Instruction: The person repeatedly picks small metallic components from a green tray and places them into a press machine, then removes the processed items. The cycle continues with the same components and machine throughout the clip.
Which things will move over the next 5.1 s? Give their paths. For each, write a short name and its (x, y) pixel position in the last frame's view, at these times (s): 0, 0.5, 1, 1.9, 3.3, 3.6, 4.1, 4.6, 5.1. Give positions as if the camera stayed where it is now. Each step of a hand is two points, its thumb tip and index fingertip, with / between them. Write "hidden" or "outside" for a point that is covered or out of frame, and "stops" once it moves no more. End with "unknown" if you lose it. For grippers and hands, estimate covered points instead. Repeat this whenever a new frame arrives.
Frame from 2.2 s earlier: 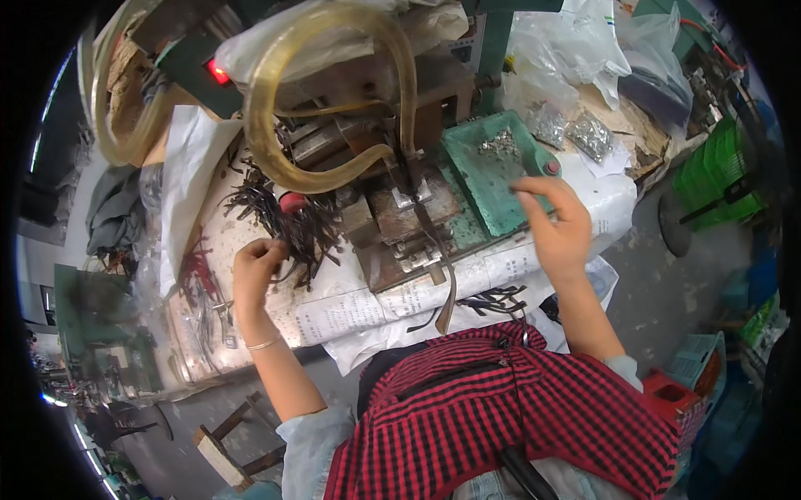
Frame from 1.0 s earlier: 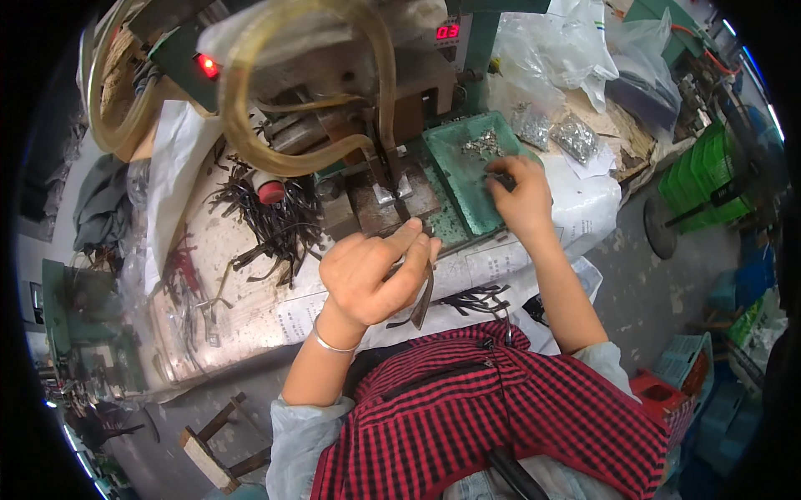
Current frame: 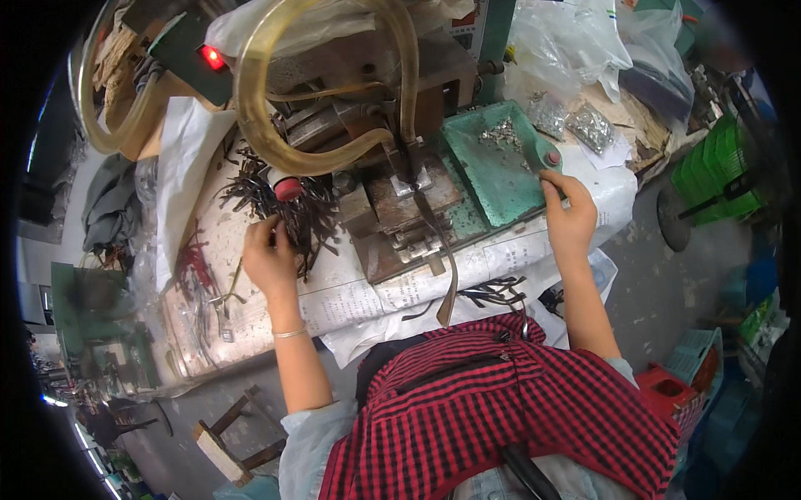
dark brown strap: hidden (277, 221) (440, 254) (470, 237) hidden hidden hidden hidden hidden
dark brown strap: hidden hidden hidden hidden (370, 242) (446, 254) (448, 261) (443, 247) (443, 247)
left hand: (281, 224)/(277, 219) (293, 217)/(293, 218) (427, 244)/(438, 234) (254, 269)/(246, 263) (414, 258)/(418, 247) (438, 234)/(448, 227) (444, 237)/(452, 224) (235, 243)/(234, 235) (268, 223)/(264, 220)
right hand: (545, 186)/(542, 176) (426, 173)/(437, 138) (456, 178)/(452, 112) (517, 157)/(519, 151) (424, 194)/(424, 140) (503, 175)/(496, 154) (502, 177)/(503, 171) (504, 151)/(499, 142) (527, 181)/(525, 171)

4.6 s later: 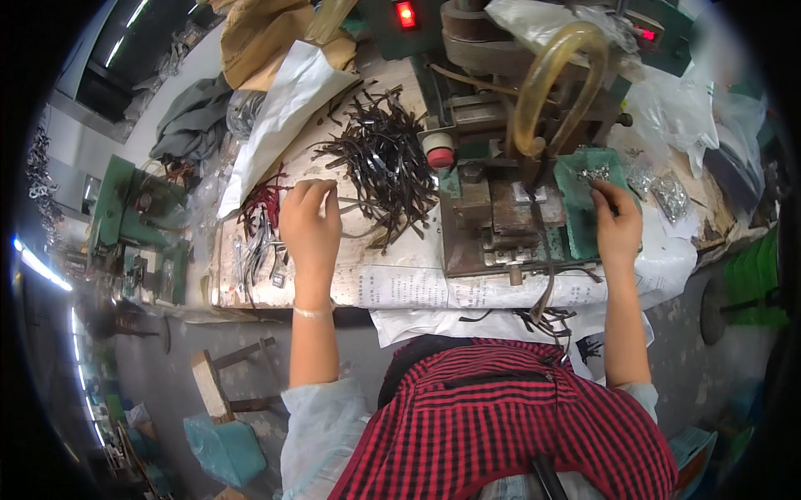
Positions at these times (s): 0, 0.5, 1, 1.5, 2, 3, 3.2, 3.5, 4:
dark brown strap: hidden hidden (376, 205) (545, 267) (536, 262) (539, 258) (539, 258) hidden hidden
dark brown strap: hidden hidden hidden hidden hidden (364, 167) (375, 182) (427, 248) (536, 274)
left hand: (330, 193)/(332, 185) (362, 187)/(358, 182) (411, 189)/(410, 181) (541, 251)/(552, 248) (539, 275)/(547, 255) (390, 169)/(382, 175) (397, 175)/(401, 179) (466, 225)/(457, 218) (542, 250)/(550, 246)
right hand: (598, 194)/(596, 184) (612, 227)/(613, 217) (539, 187)/(558, 153) (622, 188)/(641, 155) (592, 212)/(598, 208) (585, 206)/(584, 194) (545, 185)/(557, 160) (535, 193)/(556, 151) (618, 217)/(625, 199)

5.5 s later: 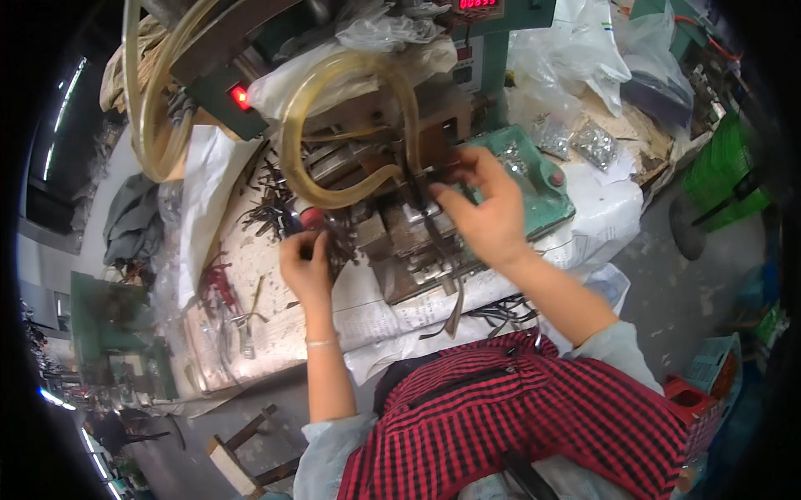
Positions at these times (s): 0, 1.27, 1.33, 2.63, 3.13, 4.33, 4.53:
dark brown strap: (308, 245) (454, 266) (454, 266) (454, 266) hidden hidden hidden
dark brown strap: hidden hidden hidden (286, 254) (455, 273) stops
left hand: (320, 234)/(312, 236) (432, 313)/(439, 302) (400, 325)/(408, 311) (301, 243)/(292, 241) (451, 255)/(444, 257) (315, 218)/(312, 211) (309, 221)/(303, 217)
right hand: (440, 187)/(446, 159) (531, 204)/(536, 202) (533, 204)/(537, 201) (428, 198)/(437, 150) (523, 166)/(525, 133) (550, 208)/(547, 199) (526, 208)/(523, 198)

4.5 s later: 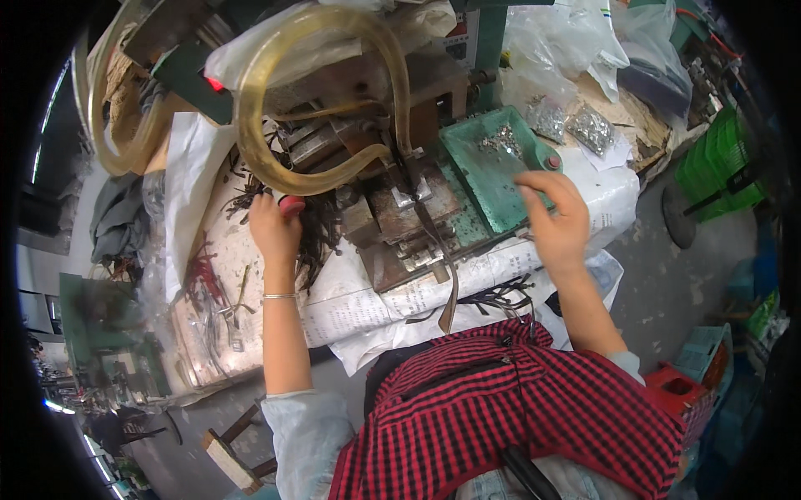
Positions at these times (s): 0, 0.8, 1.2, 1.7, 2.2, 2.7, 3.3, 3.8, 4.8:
dark brown strap: hidden (305, 263) (443, 263) (447, 262) (446, 255) (446, 255) (446, 255) hidden hidden
dark brown strap: hidden hidden hidden hidden hidden (290, 225) (327, 261) (447, 260) (444, 253)
left hand: (295, 207)/(289, 203) (333, 229)/(328, 222) (436, 232)/(442, 228) (437, 268)/(439, 252) (302, 202)/(297, 199) (287, 217)/(288, 207) (366, 265)/(365, 252) (436, 249)/(449, 243) (285, 286)/(283, 284)
right hand: (523, 191)/(520, 180) (462, 156)/(454, 128) (524, 160)/(519, 148) (507, 187)/(510, 182) (514, 163)/(509, 152) (495, 187)/(491, 176) (420, 215)/(425, 147) (530, 178)/(529, 167) (544, 189)/(545, 180)

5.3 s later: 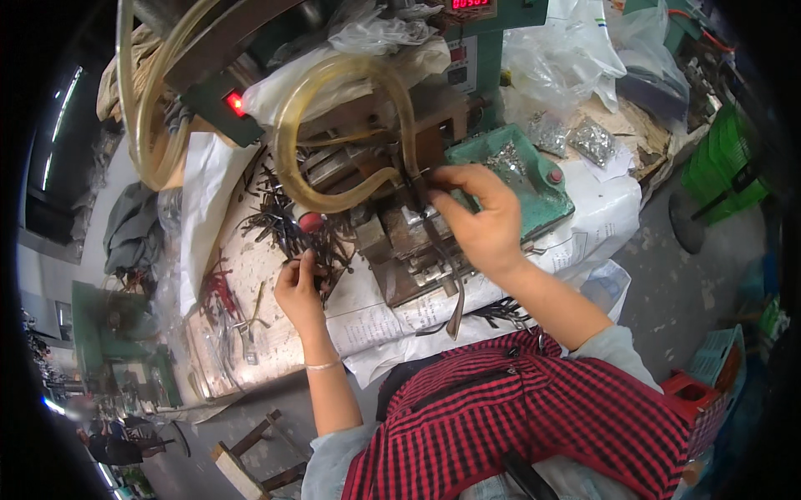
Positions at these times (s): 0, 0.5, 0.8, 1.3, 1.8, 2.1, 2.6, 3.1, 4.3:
dark brown strap: (300, 260) (399, 285) (461, 274) (456, 269) (456, 269) (456, 269) (456, 269) hidden hidden
dark brown strap: hidden hidden hidden hidden hidden (290, 244) (273, 254) (456, 278) (461, 273)
left hand: (308, 253)/(310, 255) (425, 266)/(422, 263) (459, 249)/(458, 248) (412, 313)/(413, 303) (292, 250)/(282, 258) (307, 232)/(305, 237) (299, 240)/(295, 235) (454, 259)/(455, 257) (274, 269)/(274, 259)
right hand: (438, 196)/(438, 177) (439, 236)/(440, 165) (542, 166)/(544, 145) (528, 201)/(530, 194) (536, 195)/(531, 186) (529, 216)/(528, 206) (429, 199)/(439, 166) (521, 173)/(524, 127) (548, 199)/(548, 189)

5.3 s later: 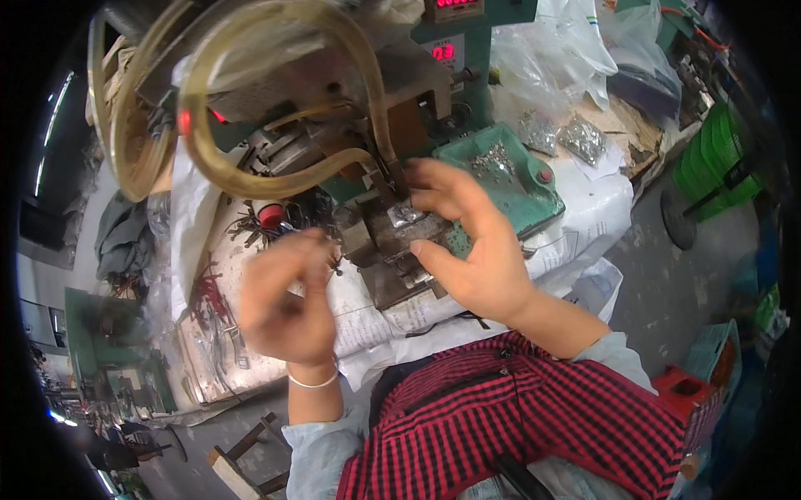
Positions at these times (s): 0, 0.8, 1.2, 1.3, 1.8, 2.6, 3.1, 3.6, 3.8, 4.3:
dark brown strap: (295, 287) (446, 271) (448, 269) (448, 269) (448, 269) hidden hidden hidden hidden hidden
dark brown strap: hidden hidden hidden hidden (280, 249) (359, 273) (227, 265) (444, 276) (445, 275) (454, 262)
left hand: (330, 245)/(324, 241) (440, 258)/(442, 246) (245, 286)/(243, 283) (259, 252)/(257, 251) (289, 243)/(287, 239) (406, 282)/(396, 275) (262, 229)/(263, 221) (442, 260)/(444, 256) (445, 258)/(445, 258) (385, 322)/(386, 310)
right hand: (421, 233)/(421, 161) (515, 197)/(517, 191) (519, 188)/(516, 177) (509, 184)/(507, 173) (517, 208)/(511, 197) (426, 236)/(428, 159) (414, 208)/(417, 149) (513, 184)/(506, 165) (527, 186)/(523, 172) (507, 198)/(509, 192)

